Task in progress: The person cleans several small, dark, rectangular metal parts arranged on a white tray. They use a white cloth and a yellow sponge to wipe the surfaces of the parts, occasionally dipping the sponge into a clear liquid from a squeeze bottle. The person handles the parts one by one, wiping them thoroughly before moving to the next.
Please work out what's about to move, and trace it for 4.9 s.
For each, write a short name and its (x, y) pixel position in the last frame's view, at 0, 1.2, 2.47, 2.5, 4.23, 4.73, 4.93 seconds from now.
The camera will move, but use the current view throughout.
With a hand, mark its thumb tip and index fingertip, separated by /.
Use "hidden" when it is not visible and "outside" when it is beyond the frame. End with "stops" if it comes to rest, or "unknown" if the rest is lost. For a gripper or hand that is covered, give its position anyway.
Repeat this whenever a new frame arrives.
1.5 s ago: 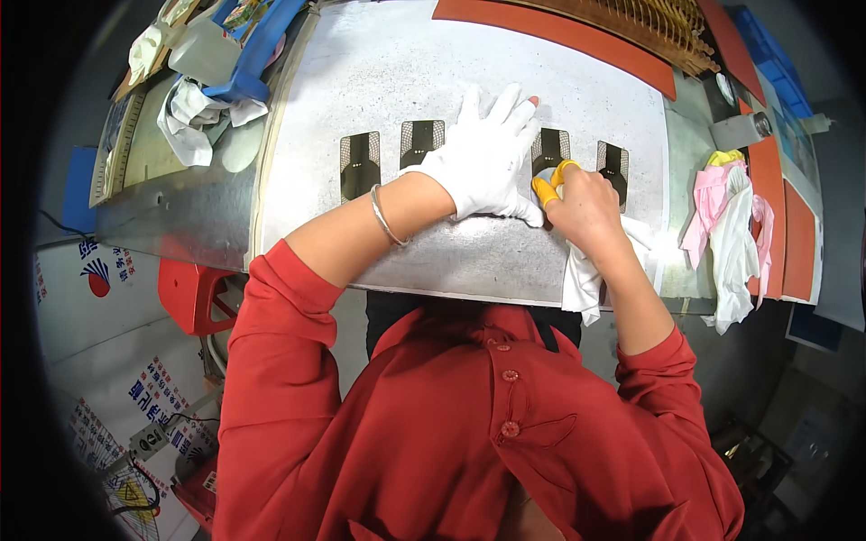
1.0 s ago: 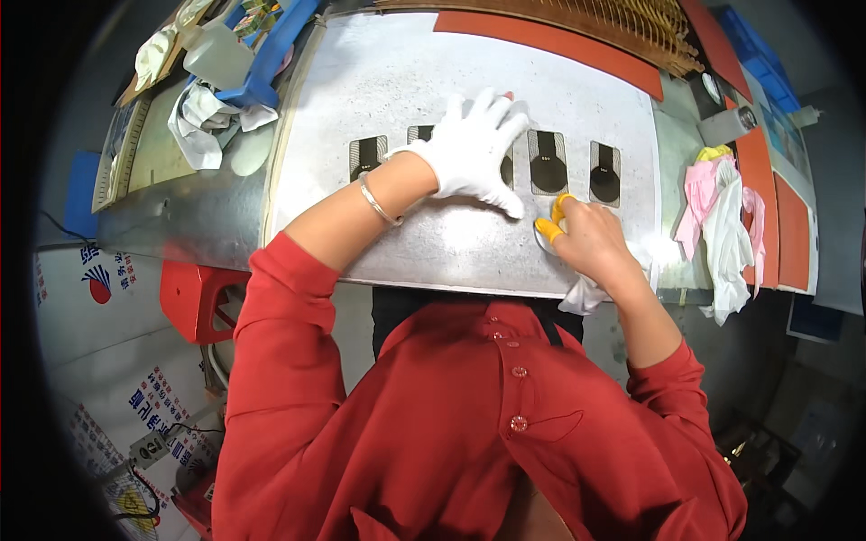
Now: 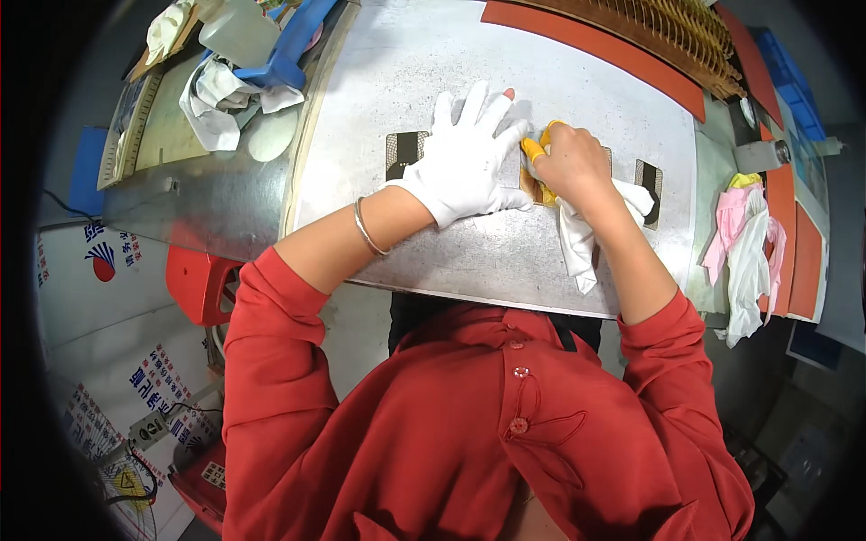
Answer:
white cloth with grey round pad: (585, 233) (576, 255) (536, 256) (536, 258) (489, 234) (511, 257) (538, 274)
left hand: (521, 197)/(521, 121) (456, 197)/(452, 103) (455, 203)/(459, 118) (453, 205)/(459, 117) (401, 199)/(394, 124) (387, 232)/(388, 127) (383, 217)/(393, 116)
right hand: (541, 154)/(552, 153) (513, 168)/(537, 167) (467, 179)/(491, 179) (467, 183)/(491, 183) (413, 163)/(437, 158) (404, 218)/(427, 209) (432, 276)/(448, 264)

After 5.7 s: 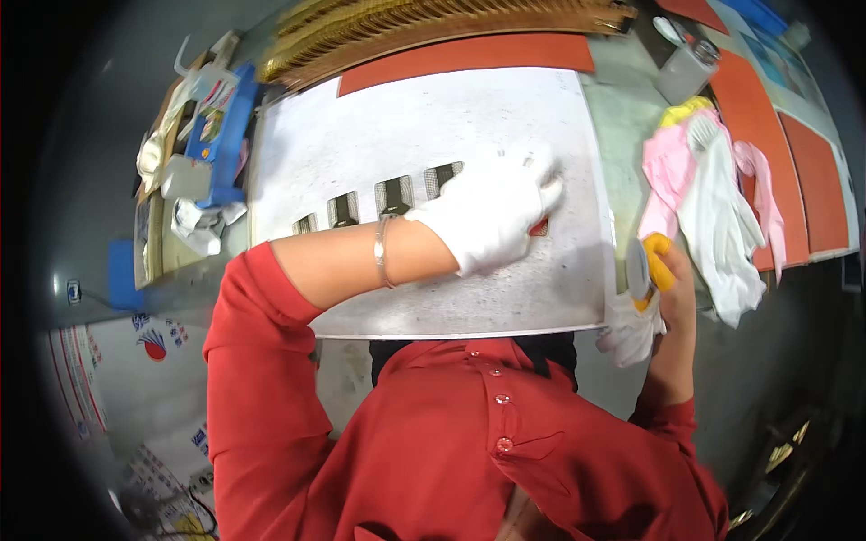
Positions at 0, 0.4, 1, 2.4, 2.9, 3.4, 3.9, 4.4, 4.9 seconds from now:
dark rectangular metal plate: (304, 226) (304, 226) (304, 226) hidden hidden (312, 243) (306, 251) (295, 248) (295, 248)
dark rectangular metal plate: (342, 211) (342, 211) (342, 211) (348, 225) (351, 246) (341, 231) stops
dark rectangular metal plate: (441, 180) (441, 180) (472, 213) (452, 207) stops
dark rectangular metal plate: (539, 219) (535, 218) (531, 200) stops
white cloth with grey round pad: (631, 322) (633, 322) (634, 322) (640, 323) (644, 321) (652, 319) (659, 314) (669, 314) (671, 312)
left hand: (521, 229)/(547, 185) (548, 242)/(550, 166) (460, 243)/(484, 189) (360, 253)/(349, 182) (350, 261)/(347, 212) (317, 271)/(300, 202) (308, 267)/(294, 222) (269, 250)/(279, 206) (276, 235)/(294, 205)
right hand: (642, 259)/(637, 260) (645, 260)/(639, 257) (655, 252)/(647, 255) (667, 244)/(657, 240) (675, 242)/(663, 233) (679, 241)/(671, 229) (684, 241)/(674, 230) (689, 236)/(683, 222) (692, 238)/(686, 224)

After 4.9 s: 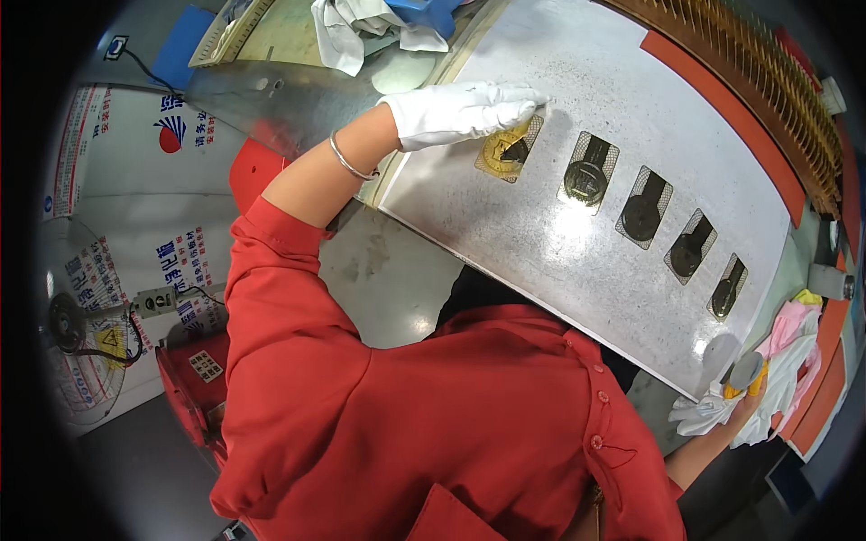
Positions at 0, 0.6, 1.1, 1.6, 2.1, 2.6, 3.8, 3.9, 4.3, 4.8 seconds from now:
white cloth with grey round pad: (708, 408) (702, 408) (705, 409) (706, 413) (689, 266) (610, 196) stops
left hand: (523, 121)/(538, 99) (540, 106)/(548, 96) (535, 97)/(547, 95) (533, 86)/(550, 93) (513, 168)/(534, 88) (499, 170)/(513, 96) stops
right hand: (755, 373)/(756, 359) (752, 374)/(753, 358) (753, 374)/(753, 359) (756, 374)/(755, 360) (661, 188)/(669, 185) (559, 123)/(555, 113) (559, 117)/(559, 107) (557, 115)/(559, 105) (561, 121)/(558, 108) (566, 108)/(567, 98)

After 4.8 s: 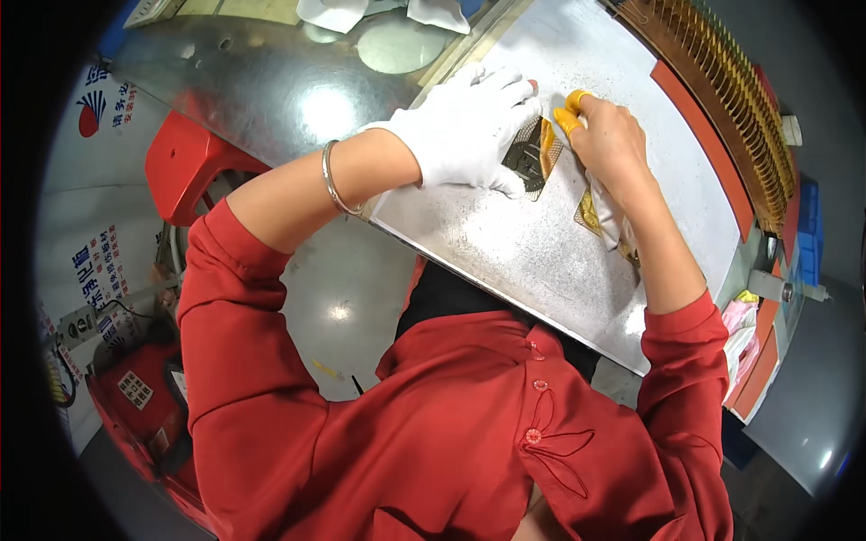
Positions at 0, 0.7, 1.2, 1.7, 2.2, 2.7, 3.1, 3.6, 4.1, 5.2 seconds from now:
white cloth with grey round pad: (606, 212) (627, 375) (621, 366) (692, 362) (703, 352) stops
small pink cloth: (749, 355) (749, 355) (749, 355) (749, 355) (749, 355) (749, 355) (726, 376) (703, 379) (686, 291) (680, 330)
left hand: (513, 181)/(535, 100) (645, 124)/(627, 116) (649, 100)/(603, 94) (612, 73)/(573, 83) (622, 62)/(574, 72) (551, 33)/(537, 56) (612, 74)/(564, 68) (707, 391)/(741, 325) (689, 279)/(666, 269) (684, 287)/(669, 336)
right hand: (578, 123)/(576, 111) (612, 333)/(613, 329) (606, 321)/(606, 316) (711, 322)/(715, 319) (705, 320)/(712, 311) (758, 357)/(765, 350) (742, 337)/(746, 329) (721, 361)/(718, 343) (642, 286)/(657, 279) (664, 324)/(669, 310)

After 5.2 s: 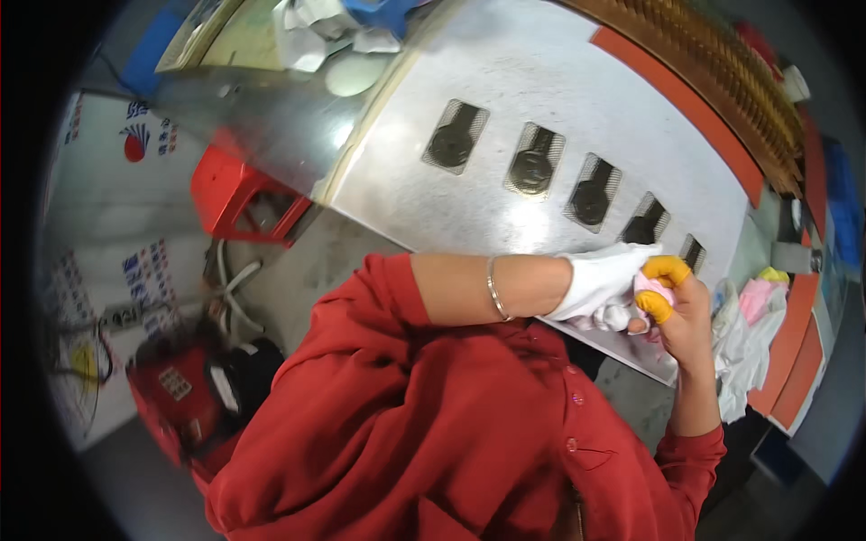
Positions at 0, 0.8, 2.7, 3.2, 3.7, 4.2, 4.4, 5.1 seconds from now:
small pink cloth: (651, 298) (818, 264) (498, 106) (494, 111) (498, 106) (491, 118) (568, 155) (487, 104)
left hand: (653, 247)/(644, 308) (540, 221)/(534, 207) (435, 159)/(445, 93) stops
right hand: (631, 293)/(637, 276) (814, 249)/(816, 245) (485, 106)/(493, 101) (481, 108)/(488, 101) (484, 111)/(488, 104) (483, 116)/(488, 111) (471, 127)/(478, 117) (472, 116)/(479, 110)

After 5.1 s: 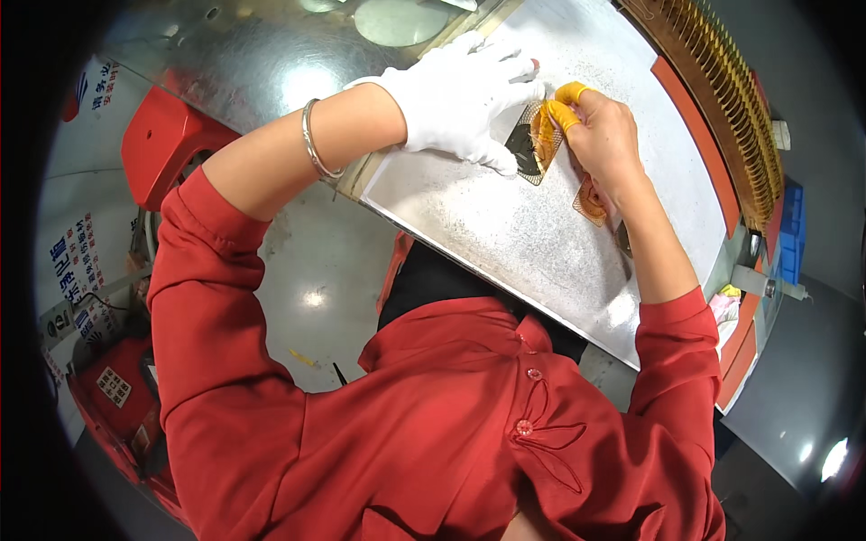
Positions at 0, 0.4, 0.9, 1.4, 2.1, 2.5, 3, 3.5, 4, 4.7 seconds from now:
small pink cloth: (572, 111) (587, 125) (647, 393) (632, 367) (631, 365) (632, 363) (632, 363) (660, 343) (641, 217) (641, 222)
left hand: (506, 153)/(536, 83) (507, 158)/(542, 85) (612, 128)/(616, 110) (664, 201)/(633, 138) (675, 216)/(644, 157) (695, 246)/(667, 186) (691, 249)/(665, 186) (677, 255)/(663, 185) (606, 229)/(642, 167) (603, 231)/(644, 166)
right hand: (551, 116)/(554, 110) (580, 128)/(582, 114) (653, 368)/(655, 364) (644, 349)/(648, 341) (638, 349)/(642, 345) (638, 348)/(640, 345) (637, 348)/(641, 344) (659, 309)/(663, 300) (637, 213)/(637, 206) (639, 215)/(638, 208)

